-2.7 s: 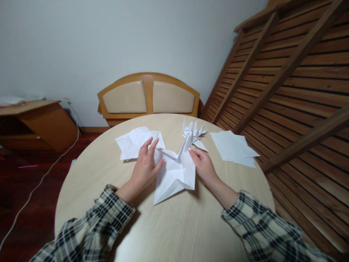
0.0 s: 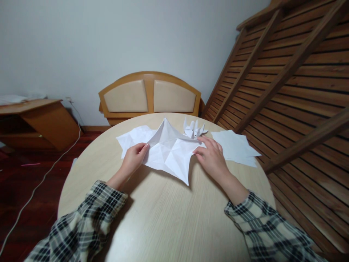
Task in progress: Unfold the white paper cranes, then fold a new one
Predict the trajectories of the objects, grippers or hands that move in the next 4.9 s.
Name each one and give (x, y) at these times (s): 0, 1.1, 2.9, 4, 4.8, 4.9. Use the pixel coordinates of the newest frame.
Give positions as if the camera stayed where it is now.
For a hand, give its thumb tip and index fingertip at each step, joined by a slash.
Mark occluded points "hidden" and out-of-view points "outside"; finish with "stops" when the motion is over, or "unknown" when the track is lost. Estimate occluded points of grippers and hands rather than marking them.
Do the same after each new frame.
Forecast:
creased white paper sheet: (171, 151) (171, 161) (173, 153) (141, 140) stops
left hand: (149, 145)/(150, 151) (157, 150)/(154, 159) unknown
right hand: (197, 151)/(194, 155) (188, 161)/(185, 159) (192, 145)/(189, 150) (198, 142)/(192, 148) (204, 149)/(201, 141) (204, 147)/(200, 145)

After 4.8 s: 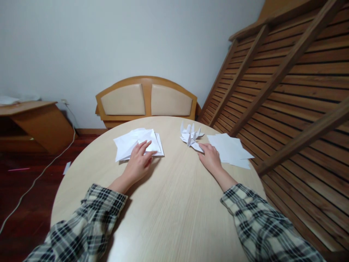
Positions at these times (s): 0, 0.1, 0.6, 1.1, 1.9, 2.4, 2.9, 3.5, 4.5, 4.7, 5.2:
white paper crane: (191, 141) (191, 141) (172, 154) (170, 158) (168, 159) (178, 168) (171, 161) (173, 166) (175, 168) (174, 167) (175, 170)
left hand: (151, 158)/(156, 153) (155, 160)/(160, 155) (165, 163)/(161, 146) (168, 166)/(161, 160) (164, 165)/(165, 159) (173, 176)/(176, 176) (169, 165)/(168, 167) (169, 165)/(172, 166) (172, 169)/(178, 169) (173, 170)/(179, 166) (172, 168)/(171, 173)
right hand: (200, 152)/(197, 145) (200, 150)/(196, 148) (186, 152)/(184, 156) (183, 155)/(182, 159) (174, 173)/(168, 173) (183, 158)/(185, 152) (174, 166)/(170, 163) (174, 164)/(172, 169) (174, 167)/(176, 162) (174, 167)/(177, 164) (174, 164)/(175, 165)

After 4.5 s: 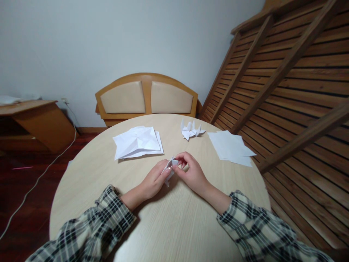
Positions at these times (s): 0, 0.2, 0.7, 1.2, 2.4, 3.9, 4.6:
white paper crane: (171, 167) (171, 165) (173, 169) (168, 162) (168, 169) (171, 164) (169, 155)
left hand: (171, 167)/(178, 167) (173, 168)/(178, 164) (172, 166)/(171, 171) (166, 160)/(165, 168) (168, 164)/(165, 171) (166, 170)/(172, 165) (171, 166)/(176, 165)
right hand: (173, 165)/(175, 160) (174, 165)/(176, 162) (173, 162)/(175, 163) (167, 172)/(168, 156) (175, 168)/(169, 159) (178, 164)/(172, 156) (176, 161)/(174, 158)

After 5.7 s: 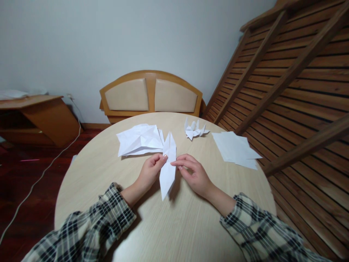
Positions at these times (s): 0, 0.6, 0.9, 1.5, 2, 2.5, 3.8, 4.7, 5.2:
white paper crane: (168, 165) (170, 168) (170, 168) (170, 171) (173, 167) (172, 168) (172, 165) (175, 164) (175, 164)
left hand: (169, 157)/(166, 164) (170, 157)/(167, 166) (170, 158)/(168, 167) (171, 159)/(172, 166) (172, 161)/(171, 163) (171, 160)/(168, 166) (168, 159)/(165, 166) (173, 167)/(165, 160) (172, 164)/(167, 164)
right hand: (179, 166)/(171, 167) (172, 164)/(175, 175) (172, 164)/(175, 174) (176, 160)/(174, 169) (174, 160)/(179, 173) (176, 160)/(179, 170) (179, 164)/(178, 164) (175, 164)/(177, 165) (176, 163)/(176, 163)

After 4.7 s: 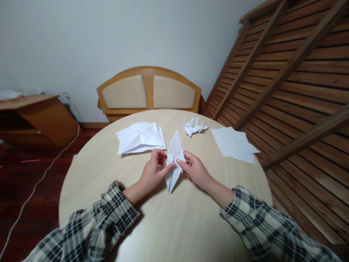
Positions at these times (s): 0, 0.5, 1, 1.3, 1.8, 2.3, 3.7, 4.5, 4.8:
white paper crane: (174, 161) (175, 160) (174, 159) (176, 158) (174, 154) (171, 158) (176, 156) (174, 158) (173, 158)
left hand: (173, 164)/(165, 157) (171, 161)/(167, 161) (167, 155)/(166, 160) (166, 156)/(162, 153) (181, 175)/(173, 170) (168, 160)/(166, 166) (169, 161)/(168, 152) (166, 159)/(165, 163) (167, 157)/(166, 165)
right hand: (175, 161)/(177, 162) (175, 160)/(176, 160) (176, 158)/(178, 161) (178, 157)/(181, 161) (174, 162)/(178, 166) (174, 162)/(179, 162) (177, 159)/(180, 165) (175, 161)/(179, 169) (177, 159)/(179, 162)

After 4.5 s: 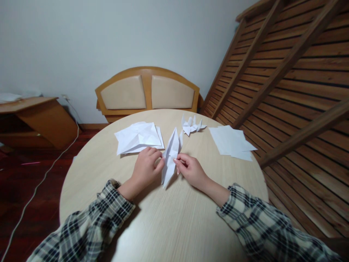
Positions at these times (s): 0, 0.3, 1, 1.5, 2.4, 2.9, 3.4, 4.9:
left hand: (163, 158)/(163, 162) (165, 156)/(164, 164) (167, 159)/(163, 167) (164, 155)/(165, 160) (167, 158)/(165, 159) (163, 154)/(161, 159) (164, 162)/(169, 159) (154, 149)/(155, 151)
right hand: (173, 160)/(177, 167) (174, 158)/(177, 160) (177, 158)/(178, 156) (178, 156)/(176, 154) (175, 158)/(173, 159) (180, 151)/(179, 158) (177, 155)/(179, 147) (184, 149)/(186, 153)

